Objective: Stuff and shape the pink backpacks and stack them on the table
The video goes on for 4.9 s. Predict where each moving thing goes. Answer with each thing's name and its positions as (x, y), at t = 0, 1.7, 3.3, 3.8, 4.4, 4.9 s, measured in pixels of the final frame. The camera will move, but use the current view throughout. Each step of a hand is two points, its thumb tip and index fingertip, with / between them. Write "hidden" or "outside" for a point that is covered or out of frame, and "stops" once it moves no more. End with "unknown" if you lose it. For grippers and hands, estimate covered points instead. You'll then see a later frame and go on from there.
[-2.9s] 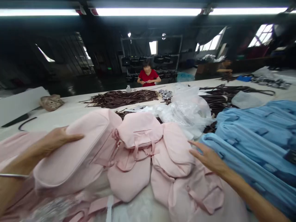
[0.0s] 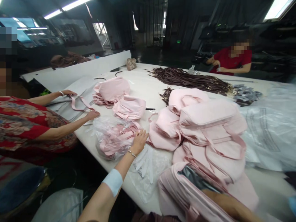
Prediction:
pink backpack: (212, 126) (212, 126) (204, 118) (239, 123) (229, 218) (224, 213)
pink backpack: (194, 196) (188, 179) (127, 96) stops
left hand: (143, 139)/(148, 135) (190, 199)/(195, 170) unknown

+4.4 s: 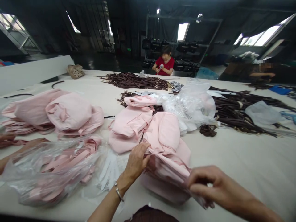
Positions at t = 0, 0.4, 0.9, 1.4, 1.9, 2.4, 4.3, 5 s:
pink backpack: (167, 177) (167, 176) (172, 194) (172, 198) (157, 186) (153, 184) (150, 175) (159, 178)
folded pink strap with white wrap: hidden hidden hidden hidden hidden hidden (62, 157) (156, 172)
left hand: (148, 154)/(151, 145) (143, 157)/(143, 153) (144, 188)/(136, 156) (144, 183)/(131, 153) (130, 162)/(129, 161) (123, 168)/(128, 163) (64, 155)/(66, 152) (149, 177)/(150, 175)
right hand: (190, 189)/(188, 190) (203, 179)/(193, 172) (168, 167)/(168, 171) (137, 174)/(137, 171) (161, 170)/(161, 168) (179, 169)/(174, 161) (154, 159)/(156, 157) (154, 155)/(156, 159)

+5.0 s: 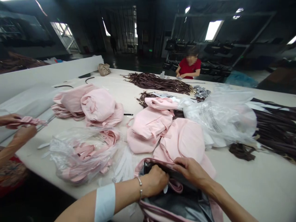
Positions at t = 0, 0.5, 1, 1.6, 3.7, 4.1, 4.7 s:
pink backpack: (178, 194) (169, 175) (164, 175) (177, 194) (184, 216) (184, 204) outside
folded pink strap with white wrap: (173, 184) (170, 188) (166, 192) (168, 200) (169, 195) hidden hidden
left hand: (165, 188)/(166, 186) (168, 192)/(167, 190) (137, 153)/(140, 151) outside outside/(165, 181) (172, 214)/(169, 169) (179, 199)/(173, 173)
right hand: (174, 166)/(177, 171) (172, 161)/(175, 167) (173, 160)/(175, 165) (177, 156)/(172, 154) unknown

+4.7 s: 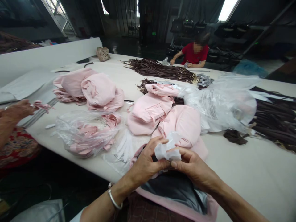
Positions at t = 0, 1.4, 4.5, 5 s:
pink backpack: (162, 90) (162, 90) (162, 90) (165, 75)
thin white plastic bag: (168, 149) (176, 178) hidden hidden
left hand: (170, 163)/(166, 145) (169, 157)/(163, 164) unknown
right hand: (172, 161)/(167, 155) (168, 156)/(167, 155) (177, 104)/(177, 103) (172, 66)/(177, 68)

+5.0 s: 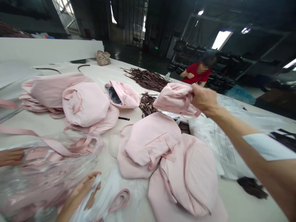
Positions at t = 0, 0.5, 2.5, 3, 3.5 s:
pink backpack: (177, 100) outside outside outside outside
right hand: (191, 93)/(194, 95) outside outside unknown

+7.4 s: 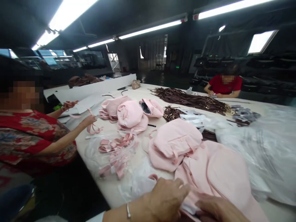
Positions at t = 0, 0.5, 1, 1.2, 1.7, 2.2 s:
pink backpack: (187, 202) (154, 136) (142, 110) stops
pink backpack: (217, 173) (217, 173) (217, 173) (217, 173) (223, 180) outside
thin white plastic bag: (185, 205) (147, 143) (133, 121) (134, 108) (167, 194) outside

